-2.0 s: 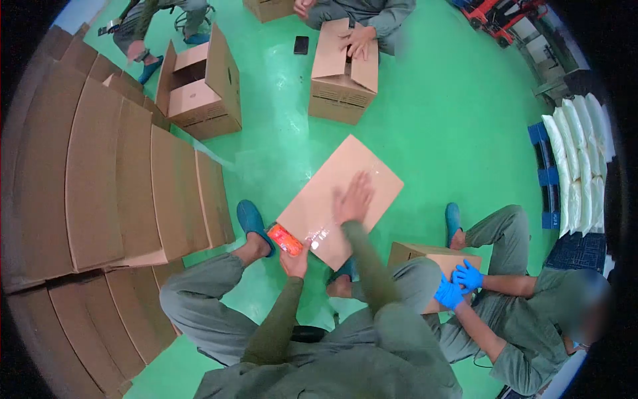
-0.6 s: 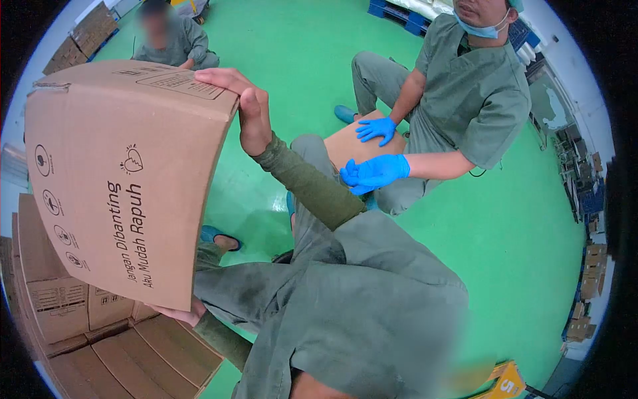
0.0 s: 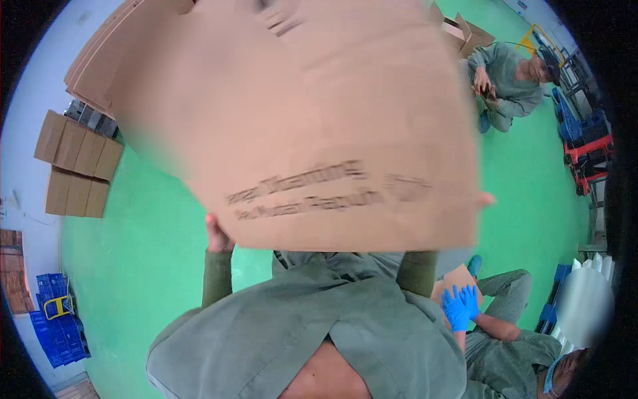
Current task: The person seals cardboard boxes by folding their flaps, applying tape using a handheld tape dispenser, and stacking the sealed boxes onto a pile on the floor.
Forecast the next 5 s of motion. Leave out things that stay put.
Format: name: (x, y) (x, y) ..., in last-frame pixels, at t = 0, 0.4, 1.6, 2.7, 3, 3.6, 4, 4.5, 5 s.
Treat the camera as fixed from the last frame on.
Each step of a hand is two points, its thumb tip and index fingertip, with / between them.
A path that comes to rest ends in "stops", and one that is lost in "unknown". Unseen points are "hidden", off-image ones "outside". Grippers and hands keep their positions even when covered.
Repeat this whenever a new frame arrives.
orange tape dispenser: hidden hidden (434, 191) (396, 219) (391, 215) stops
printed cardboard box: (319, 125) (241, 172) (332, 145) stops
left hand: (204, 215)/(227, 193) (213, 251)/(217, 240) (404, 259)/(422, 245) (410, 150)/(412, 136) (406, 156)/(408, 143) (413, 90)/(384, 68) (406, 146)/(405, 135) (405, 152)/(404, 139) (406, 153)/(405, 139)
right hand: (492, 267)/(474, 216) (325, 137)/(315, 129) (435, 193)/(425, 191) (393, 213)/(387, 219) (388, 210)/(383, 215) stops

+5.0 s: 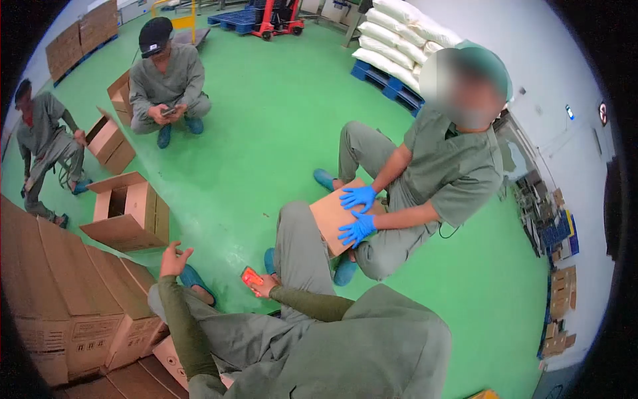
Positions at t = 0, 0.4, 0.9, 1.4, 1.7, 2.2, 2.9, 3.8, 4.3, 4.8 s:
printed cardboard box: (174, 361) (174, 361) (174, 361) (174, 361) (174, 361) (174, 361) (174, 361) (196, 362) (186, 364) (170, 363)
left hand: (191, 251)/(179, 243) (190, 250)/(174, 240) (249, 265)/(247, 255) (288, 281)/(293, 261) (342, 230)/(386, 190) (233, 282)/(223, 269) (242, 276)/(231, 264) (217, 360)/(199, 364) (207, 348)/(184, 365) (172, 323)/(162, 324)
right hand: (247, 283)/(252, 287) (250, 284)/(257, 287) (245, 265)/(249, 271) (243, 268)/(248, 274) (243, 273)/(249, 280) (243, 274)/(252, 283) (243, 277)/(251, 285) (246, 280)/(250, 283) (251, 281)/(257, 283) (241, 271)/(245, 274)

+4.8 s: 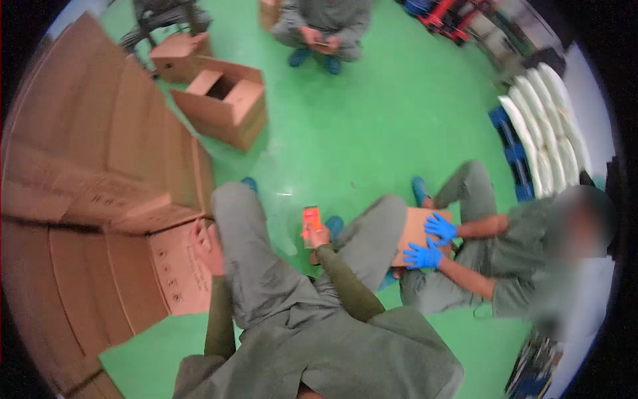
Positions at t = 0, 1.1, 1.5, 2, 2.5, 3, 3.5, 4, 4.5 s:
orange tape dispenser: (312, 224) (204, 152) (209, 151) (205, 134) (268, 185) (274, 153) (300, 175) (314, 197) (312, 200)
cardboard box with leaf logo: (224, 102) (214, 99) (262, 114) (327, 154) (325, 157) (325, 182) stops
left hand: (213, 230)/(201, 225) (214, 153)/(215, 154) (224, 153)/(225, 146) (232, 129)/(229, 126) (274, 189)/(271, 186) (292, 165)/(283, 163) (312, 188)/(304, 186) (319, 210)/(310, 204) (318, 212)/(308, 206)
right hand: (306, 221)/(307, 226) (222, 109)/(225, 99) (315, 125)/(316, 122) (329, 178)/(336, 162) (308, 172)/(317, 177) (324, 175)/(336, 167) (324, 170)/(340, 151) (327, 169)/(338, 152) (330, 120)/(351, 104)

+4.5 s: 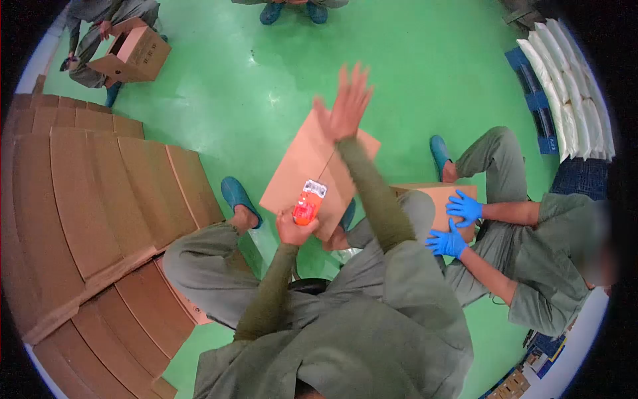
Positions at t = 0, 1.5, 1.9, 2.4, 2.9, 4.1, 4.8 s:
orange tape dispenser: (308, 203) (330, 171) (309, 209) (289, 216) (293, 228) (258, 198) (261, 199)
cardboard box with leaf logo: (319, 175) (322, 168) (325, 168) (327, 158) (325, 161) (318, 172) (325, 176)
left hand: (316, 218)/(304, 211) (332, 181)/(318, 179) (311, 220)/(300, 220) (293, 222)/(279, 230) (288, 215)/(287, 224) (280, 203)/(269, 195) (282, 199)/(273, 195)
right hand: (311, 106)/(338, 79) (342, 102)/(353, 110) (322, 121)/(348, 107) (323, 123)/(352, 102) (297, 211)/(302, 187) (343, 138)/(364, 130) (341, 189)/(363, 167)

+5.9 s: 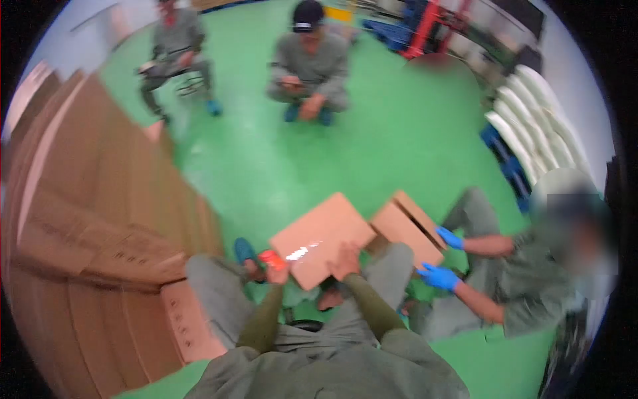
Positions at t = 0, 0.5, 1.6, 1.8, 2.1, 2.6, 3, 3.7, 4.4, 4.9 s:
orange tape dispenser: (272, 260) (272, 264) (272, 261) (272, 260) (264, 248) (218, 352) (204, 370) (185, 394) (247, 289) (261, 222)
cardboard box with leaf logo: (322, 240) (321, 242) (317, 243) (319, 241) (320, 227) (254, 203) (164, 346) (180, 328) (169, 321) (169, 321)
brown cardboard box: (407, 229) (407, 229) (407, 229) (407, 229) (407, 229) (407, 229) (407, 229) (407, 229) (336, 229) (318, 245)
left hand: (290, 262)/(278, 258) (292, 263)/(281, 264) (291, 264)/(281, 262) (290, 263)/(275, 261) (273, 250)/(268, 249) (202, 353)/(204, 333) outside (195, 390)/(187, 388) (264, 308)/(255, 296) (267, 236)/(268, 240)
right hand: (326, 264)/(342, 243) (324, 258)/(344, 238) (341, 219)/(357, 211) (341, 215)/(353, 211) (361, 218)/(372, 214) (428, 284)/(423, 283) (250, 342)/(241, 316) (219, 354)/(210, 326) (332, 224)/(339, 226) (326, 231)/(328, 223)

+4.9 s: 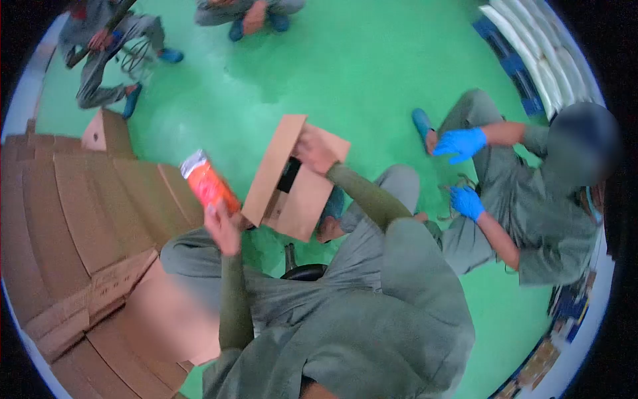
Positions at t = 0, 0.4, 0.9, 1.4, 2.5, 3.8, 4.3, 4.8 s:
orange tape dispenser: (209, 186) (263, 179) (290, 186) (291, 185) (283, 185) stops
brown cardboard box: (295, 178) (293, 168) (293, 153) stops
left hand: (221, 201)/(226, 202) (265, 187)/(268, 188) (293, 196)/(284, 196) (292, 196)/(282, 193) (284, 193)/(280, 189) stops
right hand: (300, 157)/(302, 146) (284, 147)/(293, 116) (294, 149)/(295, 152) (301, 158)/(296, 166) (379, 207)/(411, 185) stops

